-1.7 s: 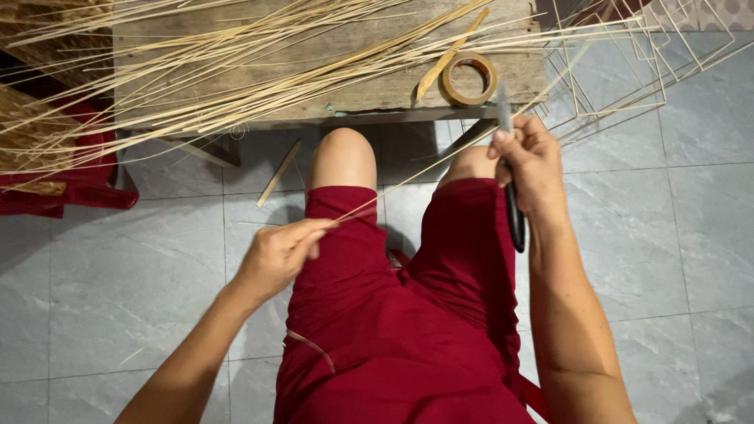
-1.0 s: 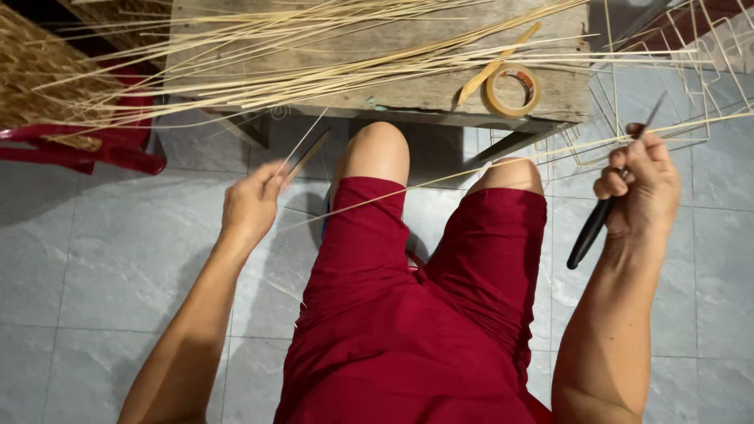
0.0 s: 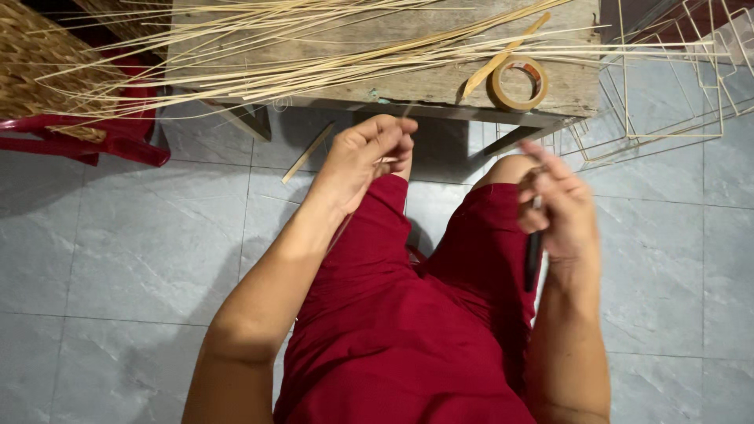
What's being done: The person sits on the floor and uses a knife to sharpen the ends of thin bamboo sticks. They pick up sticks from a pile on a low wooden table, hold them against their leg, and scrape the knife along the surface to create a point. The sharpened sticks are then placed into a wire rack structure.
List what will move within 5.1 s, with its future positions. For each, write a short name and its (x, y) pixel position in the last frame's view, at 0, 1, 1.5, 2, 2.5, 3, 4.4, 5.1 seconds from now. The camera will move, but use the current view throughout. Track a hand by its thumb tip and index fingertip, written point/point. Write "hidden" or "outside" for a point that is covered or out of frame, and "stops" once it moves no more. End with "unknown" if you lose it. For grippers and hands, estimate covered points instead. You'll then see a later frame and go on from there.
black-handled knife: (536, 224) (493, 233) (510, 220) (504, 237) (477, 232) (473, 235) (488, 222) (479, 228)
thin bamboo strip: (383, 159) (447, 135) (547, 170) (458, 172) (437, 184) (428, 180) (414, 195) (407, 193)
left hand: (400, 130)/(411, 128) (412, 92)/(420, 78) (437, 162)/(445, 165) (457, 177)/(457, 168) (446, 179)/(445, 176) (434, 183)/(437, 180) (442, 198)/(441, 195) (460, 181)/(459, 179)
right hand: (540, 178)/(528, 149) (495, 188)/(467, 156) (518, 189)/(500, 153) (498, 198)/(494, 154) (459, 210)/(468, 165) (456, 214)/(463, 169) (479, 196)/(487, 163) (468, 206)/(474, 171)

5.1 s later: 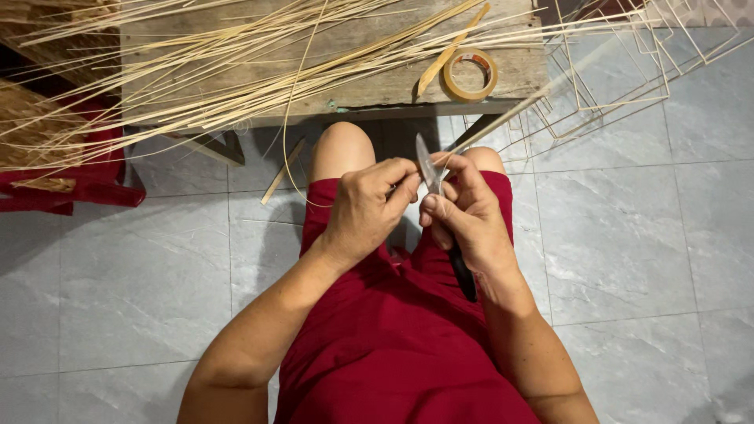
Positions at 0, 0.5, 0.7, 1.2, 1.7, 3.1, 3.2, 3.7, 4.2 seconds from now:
black-handled knife: (445, 218) (447, 219) (446, 216) (469, 205) (448, 218) (470, 203) (479, 200) (553, 177) (510, 195)
thin bamboo strip: (371, 194) (372, 198) (373, 198) (353, 218) (340, 216) (294, 227) (295, 225) (258, 228) (255, 220)
left hand: (418, 175)/(417, 174) (420, 184)/(419, 181) (423, 190)/(422, 186) (417, 202)/(418, 195) (419, 187)/(421, 184) (417, 197)/(420, 195) (414, 196)/(417, 192) (379, 197)/(384, 196) (385, 202)/(390, 194)
right hand: (431, 198)/(433, 163) (434, 198)/(435, 169) (434, 193)/(435, 173) (454, 183)/(453, 175) (439, 194)/(440, 174) (461, 175)/(464, 170) (475, 165)/(477, 164) (558, 138)/(555, 128) (504, 160)/(502, 145)

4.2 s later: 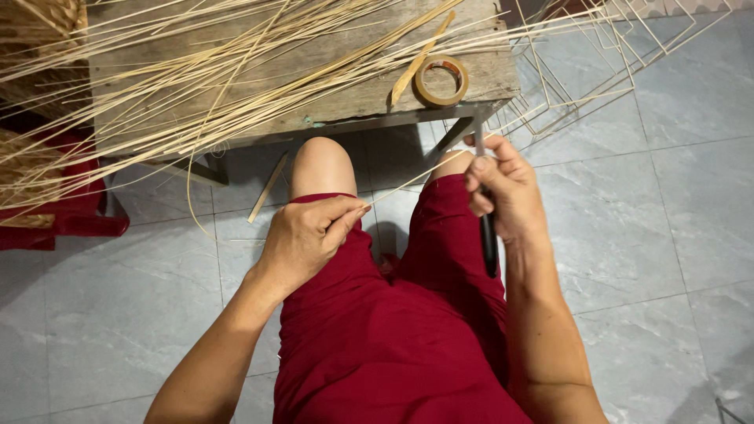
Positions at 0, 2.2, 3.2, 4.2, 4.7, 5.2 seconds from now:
black-handled knife: (484, 194) (442, 13) (433, 149) (426, 171) (480, 162) (547, 182)
thin bamboo strip: (230, 241) outside hidden hidden hidden hidden
thin bamboo strip: hidden hidden hidden (305, 87) (424, 125) (452, 174)
left hand: (359, 212)/(364, 204) outside (222, 96)/(220, 85) (308, 84)/(308, 81) (373, 139)/(373, 129) (299, 199)/(297, 186)
right hand: (475, 161)/(472, 146) outside (417, 116)/(406, 118) (411, 134)/(401, 134) (488, 126)/(465, 111) (569, 139)/(554, 136)

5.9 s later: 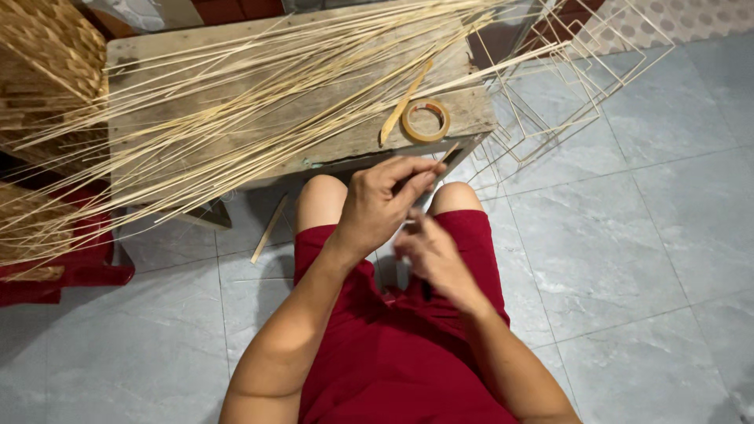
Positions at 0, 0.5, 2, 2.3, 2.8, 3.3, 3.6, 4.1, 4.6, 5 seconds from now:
black-handled knife: (424, 250) (470, 252) (458, 257) (456, 257) (465, 249) (458, 251) (447, 250) (463, 244) (474, 239) (460, 247)
thin bamboo strip: (412, 194) (340, 272) (327, 275) (328, 273) (373, 226) (373, 228) (395, 211) (419, 196) (434, 188) (432, 184)
left hand: (430, 175)/(438, 164) (433, 205)/(445, 177) (429, 205)/(443, 177) (425, 204)/(439, 180) (423, 211)/(427, 191) (416, 203)/(425, 187) (420, 203)/(425, 190) (420, 205)/(428, 197) (414, 206)/(427, 191) (418, 202)/(425, 189)
right hand: (415, 232)/(401, 225) (487, 219)/(465, 178) (472, 221)/(452, 180) (470, 216)/(450, 179) (479, 204)/(465, 172) (467, 201)/(446, 174) (457, 203)/(437, 180) (472, 194)/(453, 172) (476, 192)/(462, 165) (467, 196)/(451, 175)

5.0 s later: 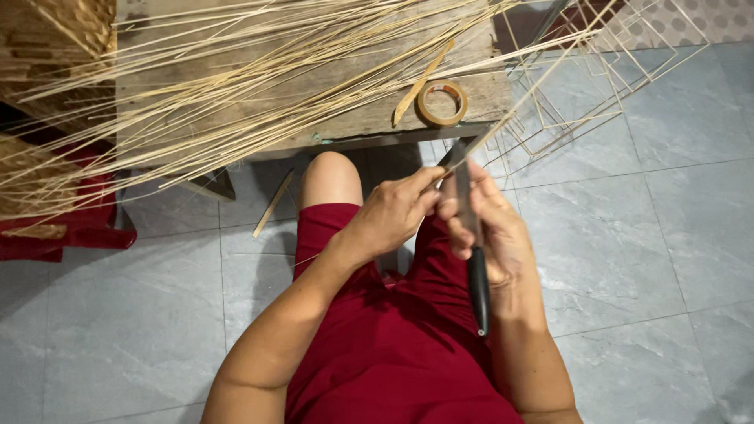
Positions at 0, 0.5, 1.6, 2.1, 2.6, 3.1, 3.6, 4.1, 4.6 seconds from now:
black-handled knife: (471, 238) (462, 241) (468, 230) (471, 229) (454, 236) (459, 231) (459, 226) (435, 233) (419, 222)
thin bamboo strip: (448, 171) (442, 168) (454, 152) (456, 151) (444, 150) (444, 147) (444, 146) (407, 150) (412, 166)
left hand: (431, 189)/(439, 175) (431, 183)/(438, 175) (421, 180)/(431, 176) (422, 174)/(428, 174) (420, 169)/(425, 167) (412, 172)/(419, 172) (408, 176)/(416, 168) (399, 164)/(394, 165) (405, 175)/(399, 181)
right hand: (484, 186)/(468, 163) (468, 192)/(452, 168) (473, 185)/(456, 157) (472, 184)/(454, 154) (458, 190)/(437, 161) (460, 185)/(442, 155) (464, 181)/(447, 153) (428, 189)/(419, 165) (413, 184)/(411, 168)

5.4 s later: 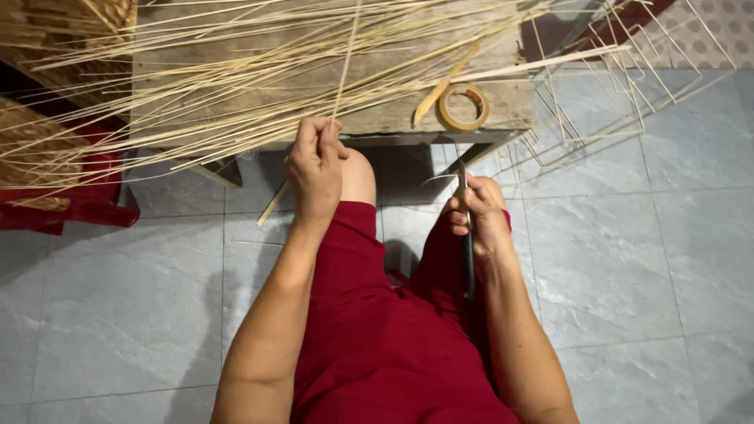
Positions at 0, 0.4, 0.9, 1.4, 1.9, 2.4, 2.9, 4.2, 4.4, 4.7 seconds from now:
black-handled knife: (467, 230) (390, 163) (374, 181) (557, 180) (617, 217) (632, 235) (718, 253) (487, 192) (482, 213) (485, 252)
thin bamboo strip: (335, 118) (399, 115) (342, 117) (463, 172) (452, 181) (630, 185) hidden (439, 163) (430, 133) (446, 124)
left hand: (334, 124)/(339, 129) (361, 165)/(363, 160) (330, 156)/(333, 148) (399, 186)/(399, 180) (341, 178)/(336, 175) (308, 147)/(306, 138) (414, 213)/(425, 198) (403, 231)/(416, 215) (394, 212)/(410, 188) (410, 209)/(414, 199)
right hand: (465, 187)/(460, 173) (379, 119)/(374, 107) (361, 125)/(343, 126) (584, 140)/(567, 139) (662, 181)/(645, 184) (683, 207)/(679, 202) (709, 186)/(724, 167) (462, 177)/(473, 132) (455, 205)/(467, 162) (486, 251)/(468, 192)

